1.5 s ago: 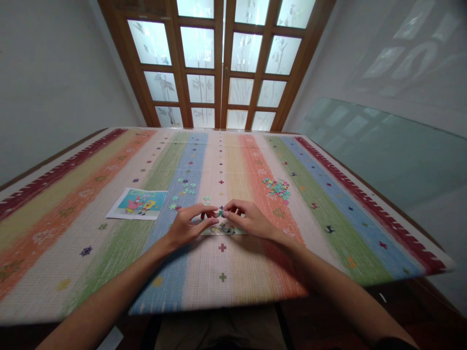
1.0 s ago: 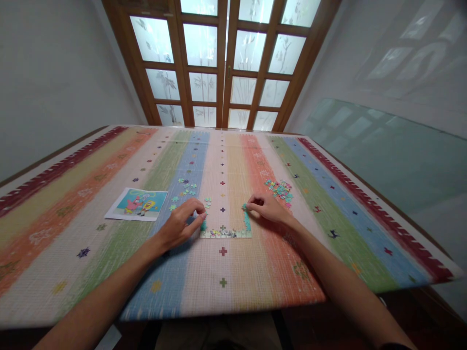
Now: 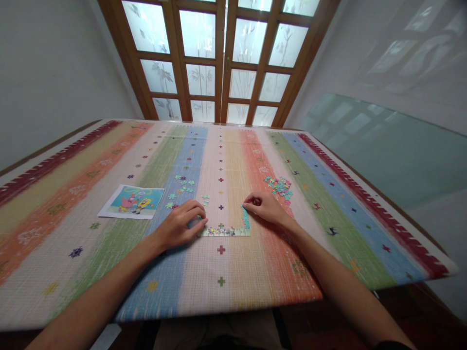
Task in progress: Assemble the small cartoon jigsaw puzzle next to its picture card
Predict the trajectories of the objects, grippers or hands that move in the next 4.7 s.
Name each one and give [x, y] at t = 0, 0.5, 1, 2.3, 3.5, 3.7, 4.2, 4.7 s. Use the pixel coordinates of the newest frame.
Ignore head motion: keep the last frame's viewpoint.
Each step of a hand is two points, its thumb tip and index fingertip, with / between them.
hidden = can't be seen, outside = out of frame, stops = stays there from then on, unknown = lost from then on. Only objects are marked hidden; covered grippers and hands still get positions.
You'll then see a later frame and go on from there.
left hand: [205, 219]/[205, 223] [203, 219]/[204, 221] [201, 226]/[204, 213] [200, 230]/[203, 221] [248, 262]/[248, 244] [247, 260]/[248, 244] stops
right hand: [245, 205]/[245, 207] [246, 204]/[245, 207] [249, 220]/[245, 208] [249, 224]/[249, 226] [249, 218]/[244, 222] stops

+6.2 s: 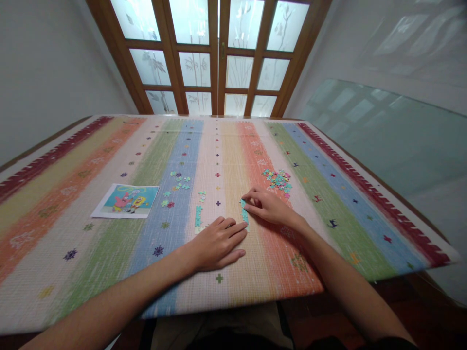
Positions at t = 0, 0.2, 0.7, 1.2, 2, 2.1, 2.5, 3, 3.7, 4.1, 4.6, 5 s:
turquoise puzzle piece: [244, 211] [244, 211] [244, 208] [244, 210] [244, 208] [244, 208] [244, 208] [244, 206] [243, 206] [212, 198] [181, 206] [198, 206]
left hand: [245, 252]/[246, 240] [245, 252]/[245, 240] [245, 252]/[245, 241] [244, 252]/[245, 240] [245, 252]/[247, 239] [245, 252]/[247, 239] [245, 251]/[246, 239] [242, 233]/[243, 228] [241, 214]/[240, 220] [210, 199]/[205, 205] [177, 207]/[173, 210] [197, 211]/[199, 207]
right hand: [246, 206]/[242, 204] [246, 206]/[243, 203] [244, 202]/[242, 200] [243, 205]/[243, 205] [244, 201]/[244, 198] [244, 201]/[244, 199] [243, 200]/[244, 198] [244, 198]/[245, 195] [244, 198]/[248, 194] [245, 200]/[243, 199] [245, 201]/[243, 204] [245, 201]/[243, 205]

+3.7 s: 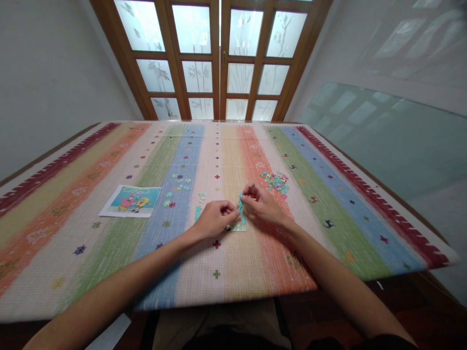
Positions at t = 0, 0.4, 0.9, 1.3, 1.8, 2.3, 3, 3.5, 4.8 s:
turquoise puzzle piece: [240, 206] [210, 198] [182, 206] [198, 206] [197, 209] [198, 207] [229, 210] [235, 212] [243, 215]
left hand: [238, 214]/[238, 219] [208, 199]/[204, 205] [178, 207]/[174, 210] [197, 210]/[198, 207] [197, 212]/[196, 210] [197, 208]/[196, 207] [232, 220]/[229, 210] [244, 219]/[233, 212] [247, 246]/[241, 237]
right hand: [241, 198]/[245, 195] [242, 201]/[241, 200] [243, 202]/[241, 205] [243, 202]/[241, 205] [243, 202]/[241, 206] [245, 202]/[241, 206] [240, 206]/[238, 206] [237, 212]/[237, 210] [244, 214]/[243, 216]

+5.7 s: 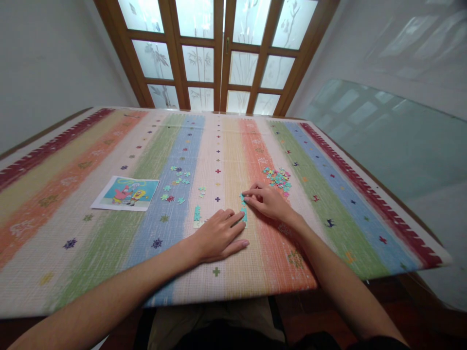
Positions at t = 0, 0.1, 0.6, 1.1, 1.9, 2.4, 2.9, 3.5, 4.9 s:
left hand: [249, 245]/[241, 233] [249, 245]/[241, 234] [249, 245]/[241, 234] [248, 245]/[241, 232] [248, 243]/[241, 232] [248, 242]/[240, 232] [248, 243]/[239, 231] [234, 218]/[233, 210] [178, 203]/[182, 198]
right hand: [246, 199]/[241, 197] [246, 201]/[241, 198] [245, 205]/[242, 208] [246, 205]/[241, 206] [248, 202]/[242, 205] [244, 203]/[242, 206] [245, 200]/[240, 202] [244, 205]/[241, 206] [244, 222]/[237, 206]

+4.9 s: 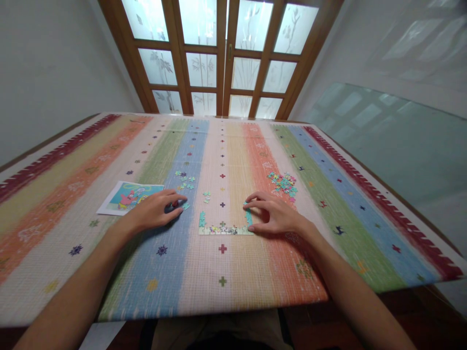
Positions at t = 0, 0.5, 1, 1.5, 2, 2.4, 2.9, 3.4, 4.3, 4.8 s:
turquoise puzzle piece: [185, 205] [190, 204] [193, 202] [196, 205] [204, 208] [203, 208] [204, 209] [200, 200] hidden hidden
left hand: [183, 208]/[187, 203] [188, 207]/[189, 207] [189, 202]/[194, 202] [194, 205]/[192, 205] [201, 206]/[203, 208] [203, 206]/[203, 208] [204, 208]/[203, 211] [198, 199]/[201, 200] [177, 189]/[180, 186] [187, 188]/[189, 188]
right hand: [250, 228]/[243, 212] [251, 226]/[243, 211] [251, 225]/[242, 209] [251, 224]/[243, 209] [251, 224]/[243, 210] [251, 224]/[243, 211] [251, 224]/[243, 210] [251, 223]/[241, 205] [248, 212]/[243, 202] [248, 213]/[243, 198]

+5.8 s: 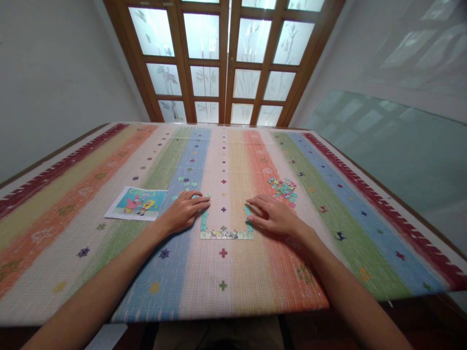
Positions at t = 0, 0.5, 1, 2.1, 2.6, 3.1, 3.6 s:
turquoise puzzle piece: hidden hidden [182, 185] [180, 185] [197, 200] [207, 206] [206, 208]
left hand: [200, 209]/[211, 208] [182, 185]/[185, 183] [185, 184]/[184, 186] [184, 186]/[181, 187] [197, 196]/[198, 196] [207, 207]/[208, 208] [206, 207]/[206, 209]
right hand: [248, 218]/[245, 207] [252, 217]/[245, 204] [262, 211]/[250, 202] [258, 210]/[249, 205] stops

